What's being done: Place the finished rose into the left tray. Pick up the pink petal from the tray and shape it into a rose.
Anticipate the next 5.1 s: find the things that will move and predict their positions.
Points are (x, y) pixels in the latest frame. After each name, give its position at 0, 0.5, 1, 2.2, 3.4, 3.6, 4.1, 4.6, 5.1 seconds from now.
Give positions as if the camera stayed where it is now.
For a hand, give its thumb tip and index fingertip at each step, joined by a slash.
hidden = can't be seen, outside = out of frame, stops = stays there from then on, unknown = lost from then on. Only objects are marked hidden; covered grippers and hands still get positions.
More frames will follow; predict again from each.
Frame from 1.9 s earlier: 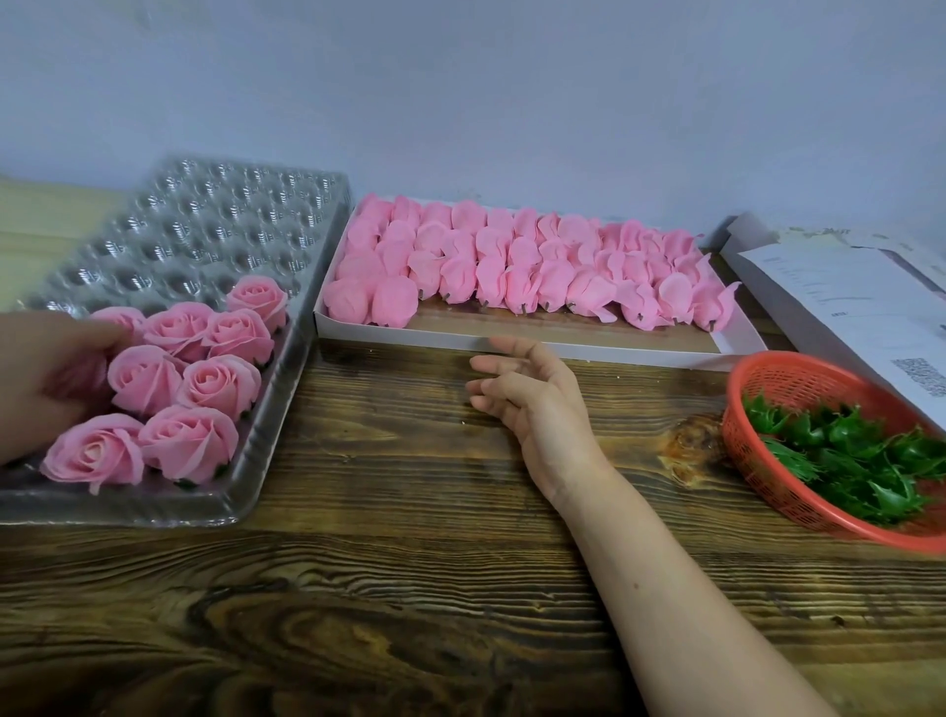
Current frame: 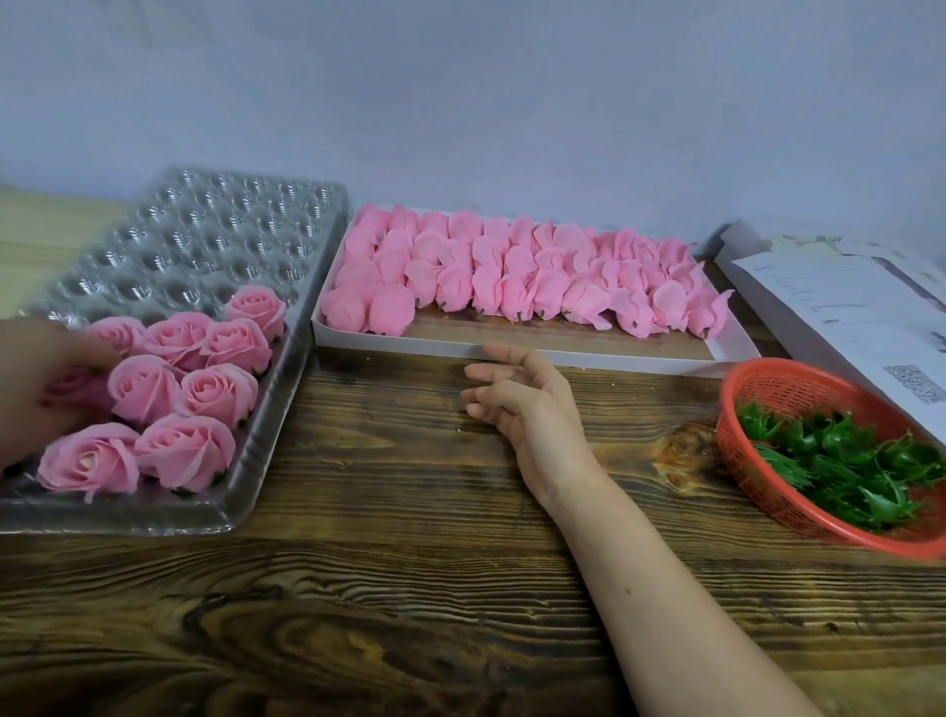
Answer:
pink petal rosebud: (390, 310) (390, 310) (390, 310) (390, 310) (386, 315) (388, 311) (436, 291) (472, 364) (460, 383)
right hand: (478, 403)/(474, 357) (476, 401)/(475, 355) (478, 401)/(477, 355) (436, 282)/(442, 299) (370, 312)/(397, 308) (372, 309)/(404, 310) (423, 299)/(446, 308) (440, 385)/(472, 387) (453, 422)/(451, 403)

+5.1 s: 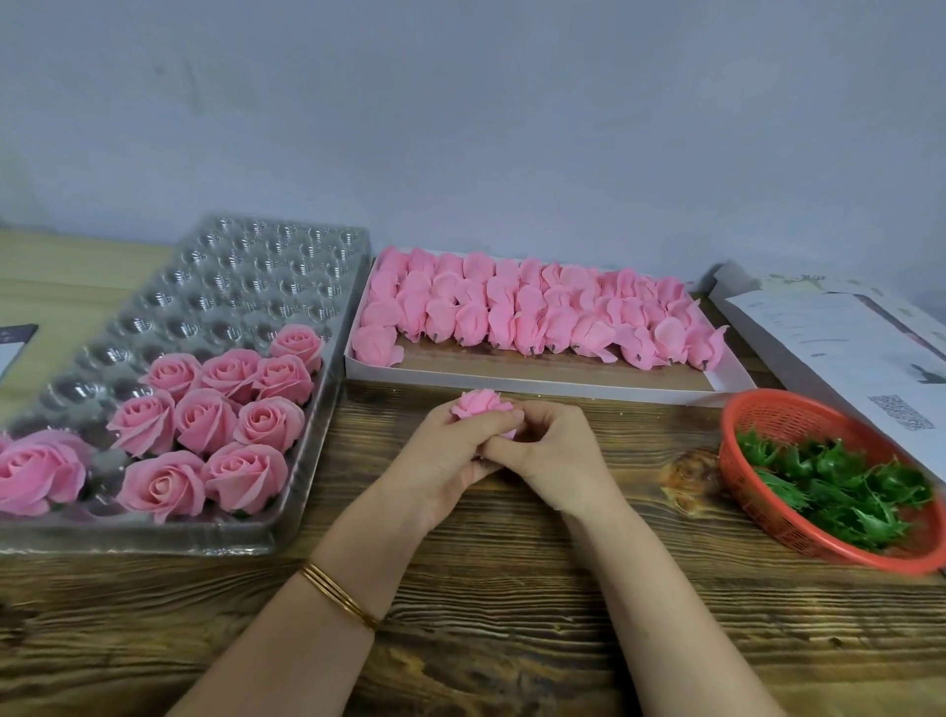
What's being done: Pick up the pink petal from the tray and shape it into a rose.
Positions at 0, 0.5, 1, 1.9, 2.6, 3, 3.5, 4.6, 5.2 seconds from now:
pink petal rosebud: (483, 412) (475, 409) (474, 403) (467, 399) (489, 416) (486, 414) (473, 401) (466, 391) (467, 393)
left hand: (520, 416)/(525, 408) (508, 396)/(516, 398) (517, 405)/(523, 402) (521, 411)/(528, 400) (522, 432)/(519, 424) (518, 426)/(506, 421) (522, 402)/(504, 406) (525, 389)/(509, 404) (520, 396)/(528, 401)
right hand: (478, 449)/(476, 431) (462, 456)/(492, 431) (464, 445)/(474, 404) (466, 447)/(466, 415) (490, 405)/(494, 393) (486, 411)/(491, 405) (531, 408)/(505, 400) (464, 435)/(464, 423) (464, 435)/(462, 433)

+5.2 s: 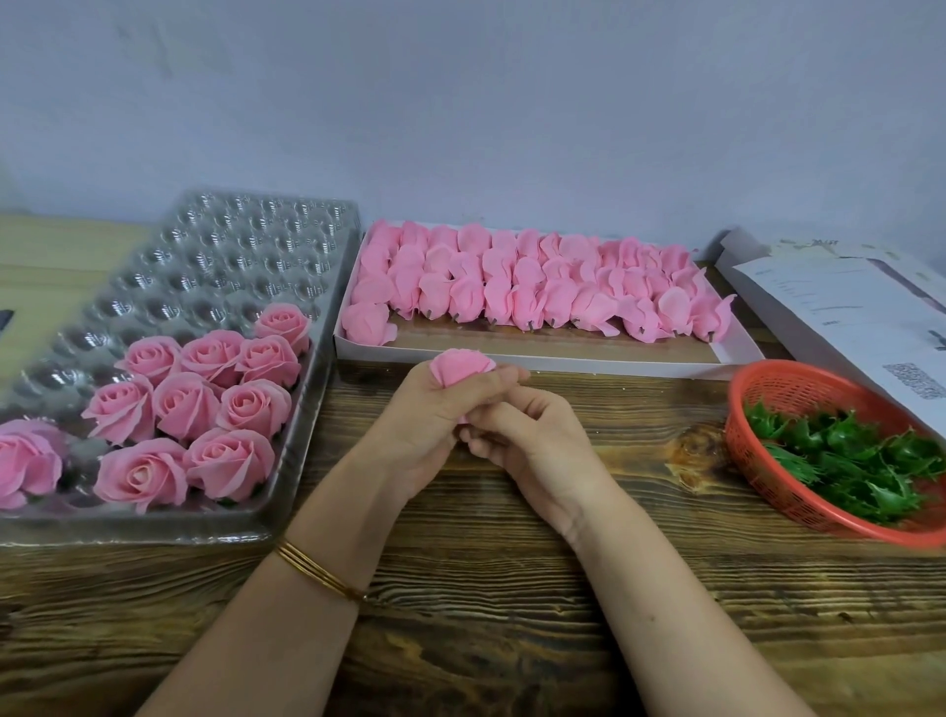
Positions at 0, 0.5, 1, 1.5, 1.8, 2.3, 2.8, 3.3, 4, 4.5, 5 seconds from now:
pink petal rosebud: (461, 371) (461, 373) (468, 372) (471, 374) (464, 371) (463, 370) (456, 372) (456, 368) (461, 371) (471, 380) (483, 391)
left hand: (516, 373)/(526, 378) (512, 372)/(517, 376) (516, 395)/(526, 390) (512, 375)/(526, 386) (510, 367)/(518, 375) (512, 365)/(519, 378) (515, 363)/(527, 388) (517, 355)/(529, 382) (520, 377)/(528, 385) (520, 385)/(516, 384) (523, 395)/(525, 411)
right hand: (460, 415)/(457, 413) (452, 422)/(468, 393) (457, 410)/(458, 410) (454, 427)/(454, 408) (453, 426)/(464, 406) (452, 423)/(461, 407) (452, 417)/(455, 416) (457, 407)/(458, 405) (455, 417)/(451, 403) (507, 378)/(473, 374) (485, 379)/(476, 378)

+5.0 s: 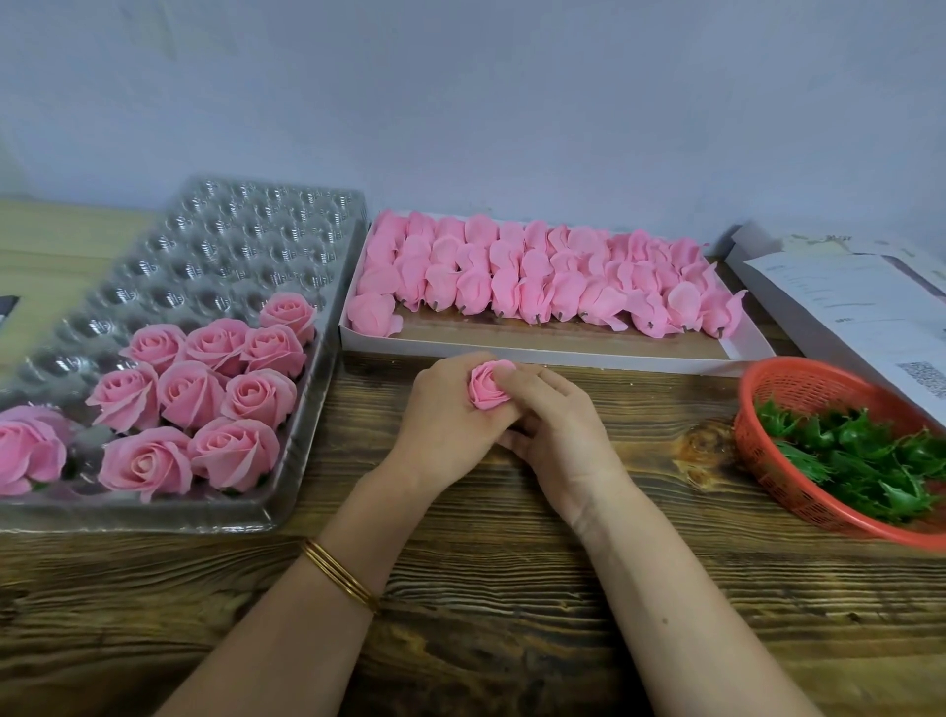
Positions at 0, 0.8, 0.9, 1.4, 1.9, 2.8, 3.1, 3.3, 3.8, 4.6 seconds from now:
pink petal rosebud: (491, 384) (482, 376) (465, 365) (456, 356) (463, 361) (466, 360) (467, 358) (469, 358) (485, 374) (498, 395)
left hand: (531, 389)/(533, 405) (532, 380)/(522, 394) (521, 373)/(507, 388) (515, 349)/(505, 364) (523, 353)/(526, 375) (523, 363)/(520, 382) (528, 370)/(527, 375) (525, 368)/(519, 377) (535, 383)/(520, 379) (533, 404)/(533, 395)
right hand: (493, 372)/(483, 371) (508, 351)/(472, 376) (523, 360)/(484, 374) (460, 414)/(468, 384) (474, 394)/(463, 384) (457, 414)/(480, 376) (459, 414)/(465, 400) (460, 422)/(459, 406) (518, 369)/(521, 370) (491, 379)/(495, 373)

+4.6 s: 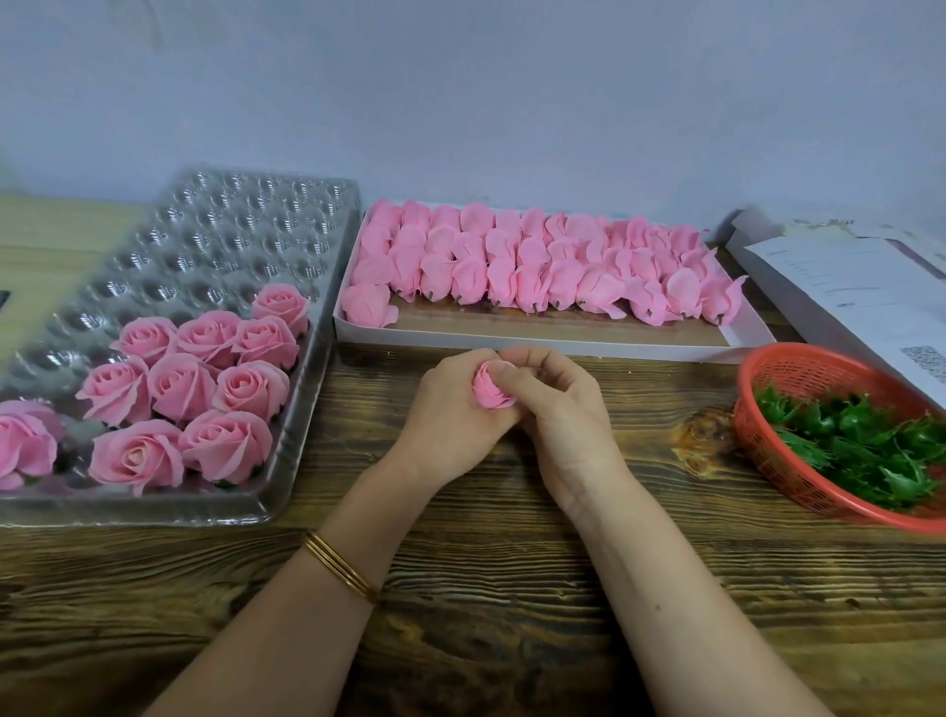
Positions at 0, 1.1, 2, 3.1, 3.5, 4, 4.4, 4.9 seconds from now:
pink petal rosebud: (494, 384) (457, 348) (457, 349) (469, 359) (467, 351) (454, 349) stops
left hand: (529, 394)/(529, 384) (528, 364)/(513, 360) (515, 355)/(531, 360) (517, 374)/(530, 376) (514, 357)/(530, 364) (510, 359)/(519, 374) stops
right hand: (486, 368)/(491, 363) (450, 403)/(462, 344) (458, 396)/(460, 393) (475, 396)/(458, 394) (456, 399)/(456, 378) (460, 398)/(451, 396) (452, 414)/(451, 391) (457, 410)/(447, 376)

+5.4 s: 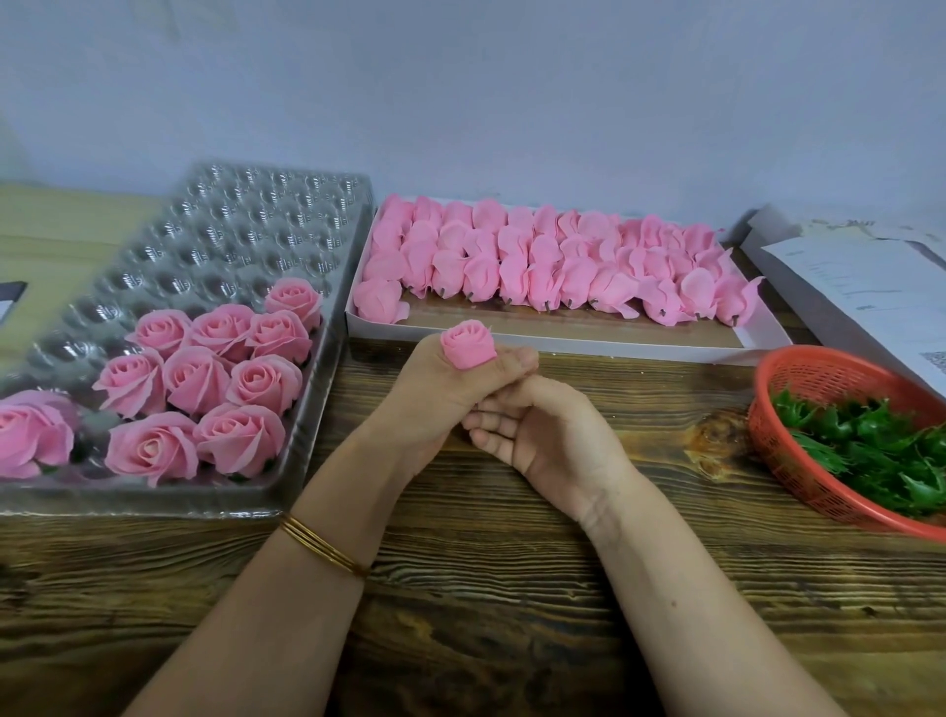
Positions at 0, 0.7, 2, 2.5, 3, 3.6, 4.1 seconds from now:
pink petal rosebud: (467, 344) (496, 369) (456, 340) (463, 343) stops
left hand: (529, 359)/(531, 370) (539, 386)/(537, 382) (519, 336)/(503, 363) (534, 340)/(522, 358) (543, 359)/(537, 367) (533, 348)/(534, 355) (540, 356)/(537, 361)
right hand: (486, 400)/(470, 389) (500, 355)/(497, 354) (490, 399)/(499, 363) (462, 400)/(479, 364) (472, 398)/(462, 384) (458, 407)/(471, 382) (466, 397)/(472, 393)

